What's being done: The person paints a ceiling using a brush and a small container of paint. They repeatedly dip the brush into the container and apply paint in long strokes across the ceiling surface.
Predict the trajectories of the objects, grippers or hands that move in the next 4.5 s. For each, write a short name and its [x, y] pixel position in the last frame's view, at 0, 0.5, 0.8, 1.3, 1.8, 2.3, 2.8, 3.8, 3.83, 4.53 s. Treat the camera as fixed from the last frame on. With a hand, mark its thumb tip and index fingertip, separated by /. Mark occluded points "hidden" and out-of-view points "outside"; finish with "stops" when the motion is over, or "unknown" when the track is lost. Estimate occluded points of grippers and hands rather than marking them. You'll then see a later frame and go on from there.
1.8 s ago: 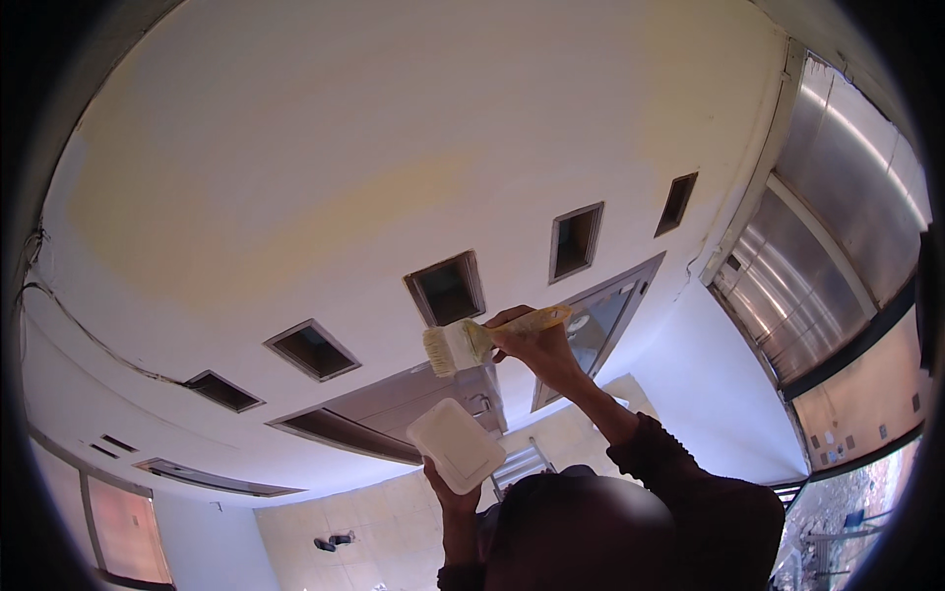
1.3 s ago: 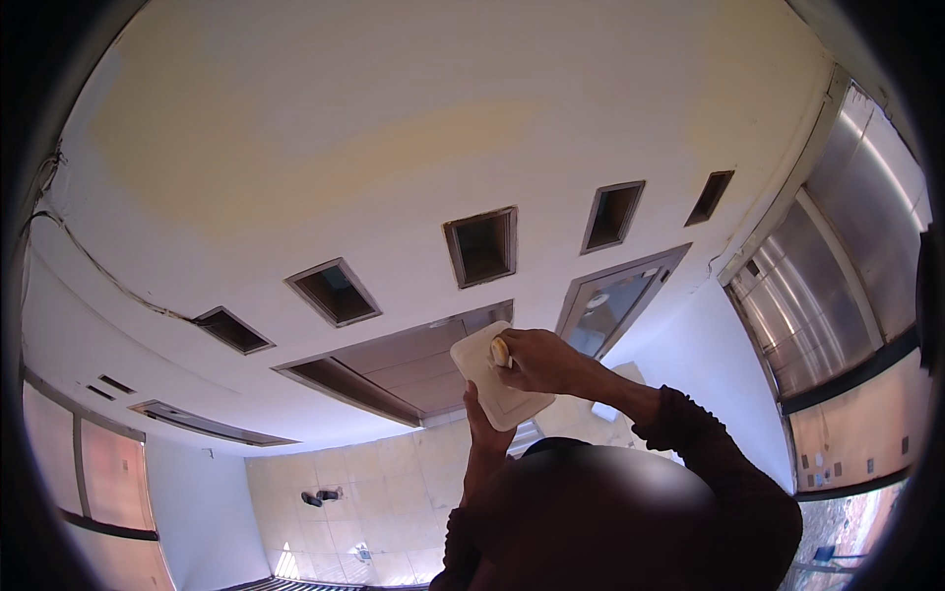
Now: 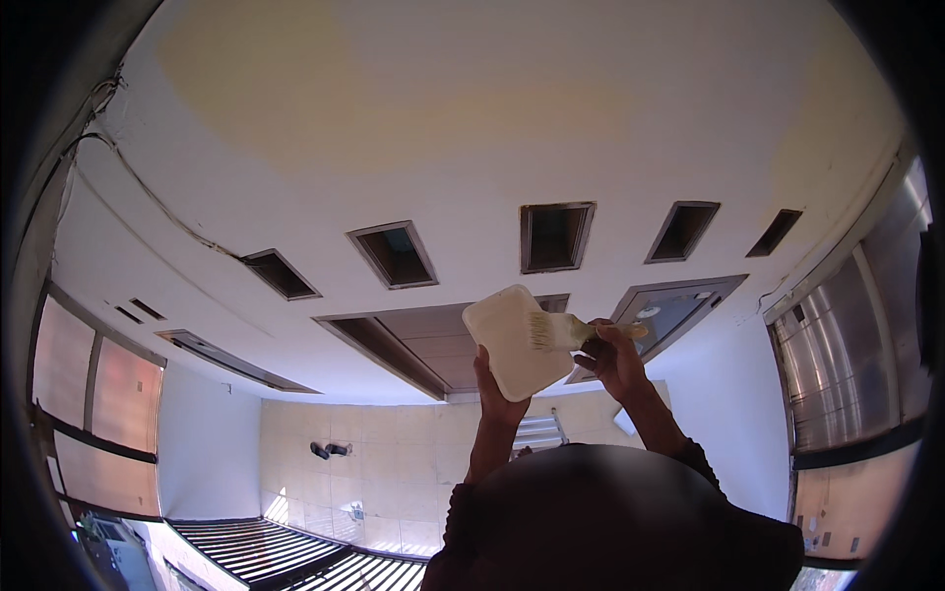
paintbrush with yellow handle: [582, 334] [543, 210] [538, 157] [662, 161] [477, 169] [531, 165] [594, 172] [563, 184] [543, 184] [567, 177]
white plastic paint container: [517, 343] [473, 354] [467, 367] [469, 379] [457, 397] [452, 395] [458, 391] [451, 399] stops
left hand: [475, 346]/[508, 324] [432, 364]/[459, 338] [427, 378]/[455, 353] [432, 388]/[458, 365] [420, 410]/[442, 384] stops
right hand: [603, 326]/[591, 325] [556, 227]/[550, 209] [537, 171]/[530, 155] [662, 173]/[661, 160] [473, 183]/[467, 171] [532, 180]/[527, 167] [590, 186]/[588, 177] [556, 195]/[555, 184] [535, 196]/[534, 185] [566, 189]/[562, 182]

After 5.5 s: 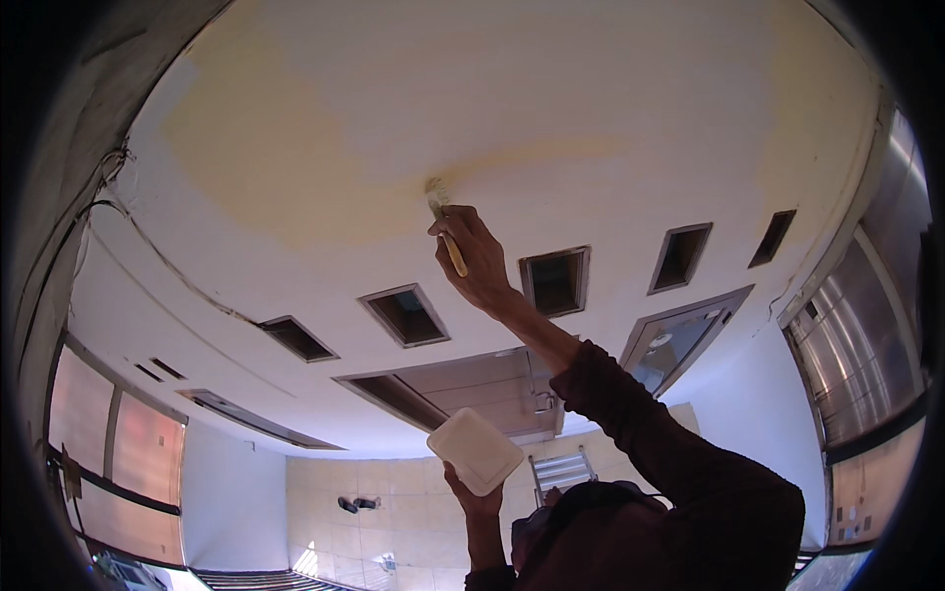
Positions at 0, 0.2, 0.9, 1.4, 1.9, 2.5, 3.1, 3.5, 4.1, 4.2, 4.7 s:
paintbrush with yellow handle: [444, 222] [505, 204] [543, 224] [620, 213] [587, 229] [679, 208] [524, 242] [655, 210] [536, 374] [534, 375] [548, 317]
white plastic paint container: [475, 451] [475, 449] [479, 448] [486, 441] [489, 439] [490, 438] [491, 437] [493, 436] [532, 402] [532, 404] [510, 401]
left hand: [442, 464]/[462, 438] [442, 463]/[462, 437] [446, 460]/[465, 434] [453, 452]/[474, 428] [456, 449]/[478, 425] unknown
right hand: [449, 238]/[444, 227] [506, 215]/[501, 206] [539, 239]/[535, 227] [620, 223]/[617, 215] [584, 243]/[580, 231] [677, 215]/[677, 207] [525, 258]/[525, 245] [651, 218]/[649, 209] [538, 380]/[541, 371] [532, 384]/[535, 372] [567, 307]/[555, 301]

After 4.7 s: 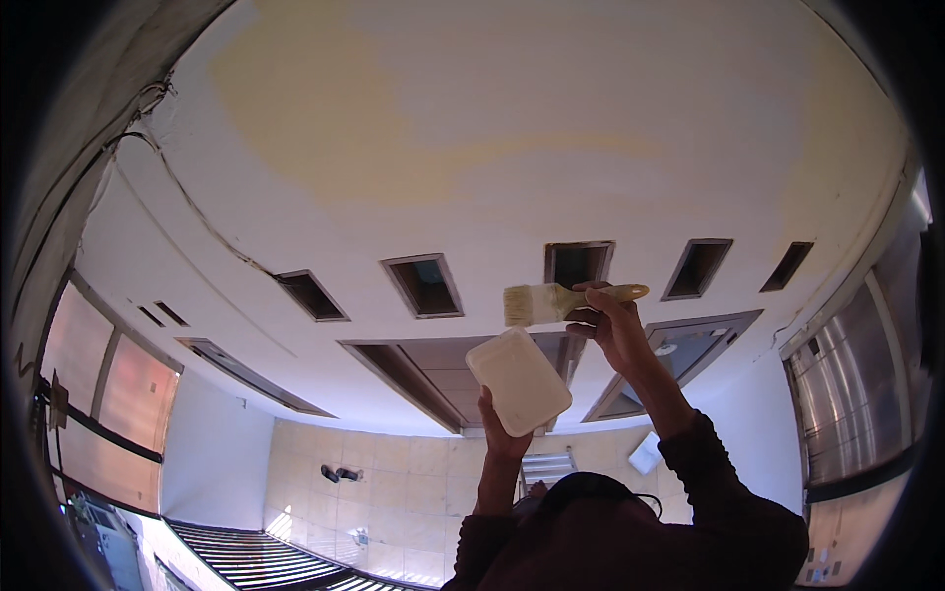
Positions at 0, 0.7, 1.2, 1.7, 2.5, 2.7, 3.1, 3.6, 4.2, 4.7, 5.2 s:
paintbrush with yellow handle: [570, 300] [673, 188] [564, 187] [428, 203] [489, 205] [422, 224] [495, 222] [428, 238] [492, 217] [413, 243] [540, 234]
white plastic paint container: [518, 381] [496, 402] [491, 407] [479, 418] [480, 419] [476, 425] [472, 425] stops
left hand: [478, 389]/[507, 366] [459, 408]/[485, 387] [457, 416]/[478, 393] [443, 432]/[464, 405] [443, 432]/[465, 407] [445, 439]/[462, 413] [437, 438]/[459, 414] [436, 443]/[457, 418] stops
right hand: [590, 292]/[578, 285] [675, 192]/[678, 182] [556, 199]/[561, 181] [424, 220]/[421, 201] [485, 220]/[479, 202] [423, 241]/[416, 224] [491, 235]/[487, 220] [421, 253]/[417, 239] [487, 229]/[484, 217] [412, 261]/[409, 248] [533, 247]/[530, 237]

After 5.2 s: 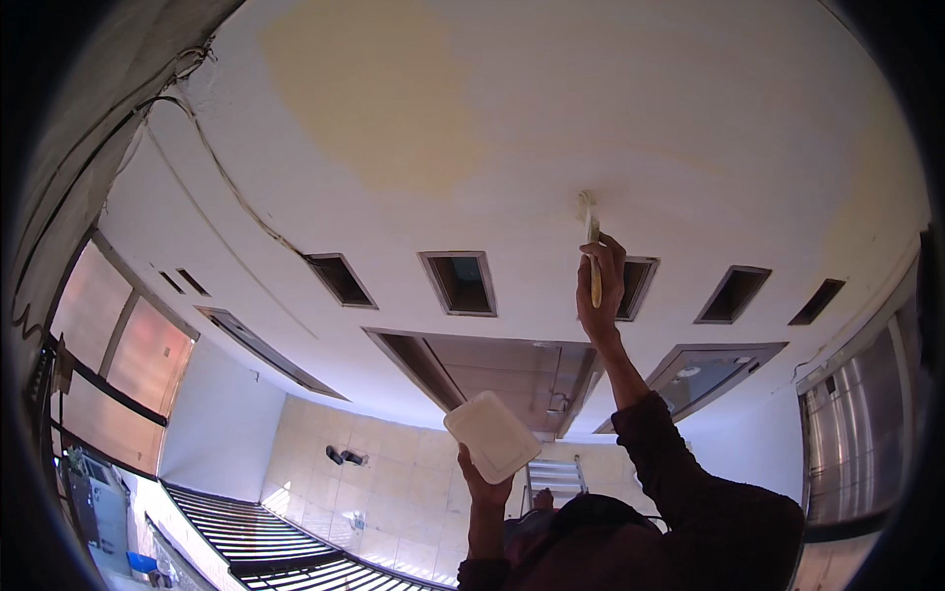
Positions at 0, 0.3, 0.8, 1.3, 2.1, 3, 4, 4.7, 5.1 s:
paintbrush with yellow handle: [594, 245] [560, 203] [464, 184] [557, 191] [633, 183] [674, 184] [714, 188] [661, 201] [761, 206]
white plastic paint container: [492, 436] [492, 438] [486, 441] [485, 439] [491, 436] [498, 433] [503, 430] [504, 429] [512, 426]
left hand: [456, 447]/[481, 424] [455, 449]/[480, 425] [450, 453]/[473, 429] [449, 451]/[473, 427] [453, 447]/[478, 423] [464, 441]/[488, 418] [468, 437]/[492, 415] [469, 434]/[494, 412] [477, 431]/[502, 411]
right hand: [585, 257]/[583, 247] [544, 218]/[549, 202] [463, 196]/[460, 186] [541, 201]/[547, 184] [620, 192]/[618, 180] [668, 191]/[670, 179] [708, 195]/[711, 184] [656, 206]/[657, 195] [755, 210]/[758, 201]

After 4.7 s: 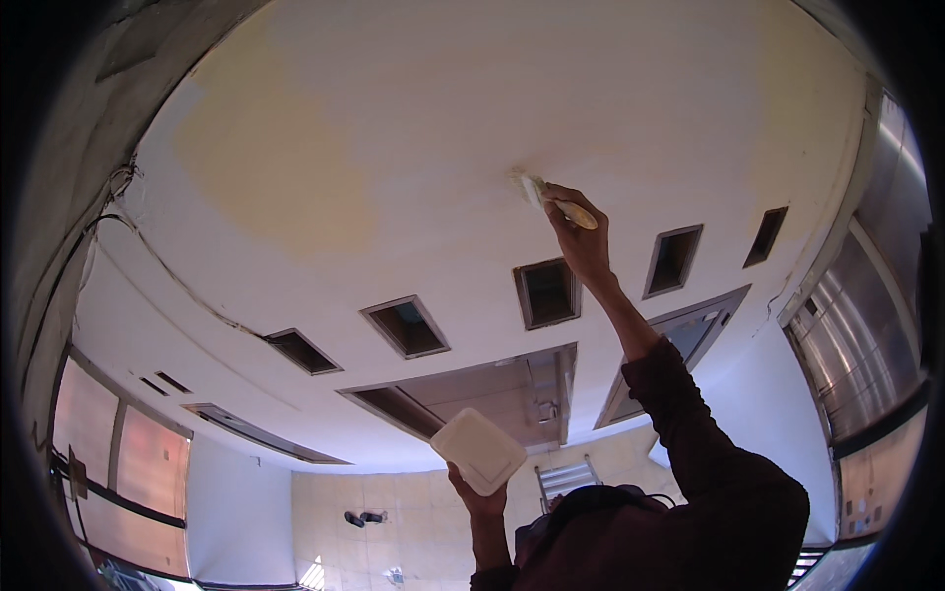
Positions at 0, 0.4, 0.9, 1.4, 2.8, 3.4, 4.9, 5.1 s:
paintbrush with yellow handle: [554, 199] [660, 168] [555, 196] [678, 174] [493, 193] [576, 181] [550, 225] [450, 255]
right hand: [549, 207]/[548, 195] [656, 174]/[656, 164] [557, 201]/[553, 192] [671, 178]/[673, 170] [492, 202]/[491, 190] [565, 189]/[566, 174] [546, 235]/[541, 224] [447, 270]/[441, 259]

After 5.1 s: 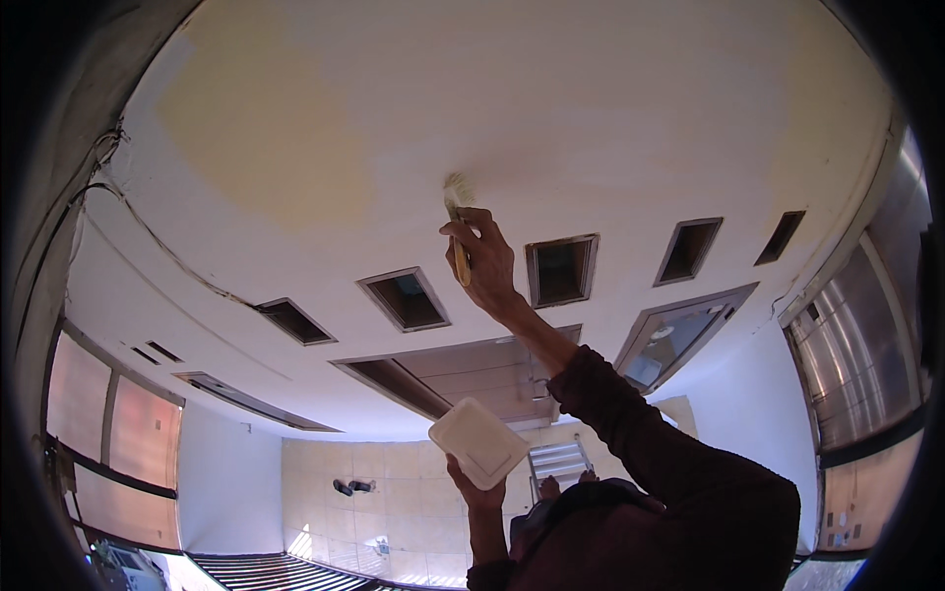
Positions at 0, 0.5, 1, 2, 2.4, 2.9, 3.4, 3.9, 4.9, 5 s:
paintbrush with yellow handle: [458, 229] [614, 206] [404, 252] [720, 196] [619, 207] [760, 172] [612, 278] [571, 325] [610, 337] [611, 337]
white plastic paint container: [478, 443] [475, 444] [474, 449] [489, 436] [496, 431] [499, 432] [509, 430] [508, 440] [508, 428] [508, 426]
left hand: [444, 458]/[465, 432] [441, 459]/[463, 434] [441, 463]/[462, 438] [454, 446]/[477, 422] [461, 440]/[483, 417] [466, 439]/[487, 416] [473, 439]/[497, 418] [471, 451]/[497, 430] [474, 443]/[503, 421] [476, 439]/[503, 419]
right hand: [453, 245]/[448, 233] [605, 219]/[602, 206] [398, 275]/[391, 262] [719, 201]/[720, 193] [619, 212]/[617, 202] [751, 173]/[754, 163] [614, 285]/[610, 278] [573, 336]/[569, 318] [572, 327]/[562, 299] [573, 327]/[564, 297]

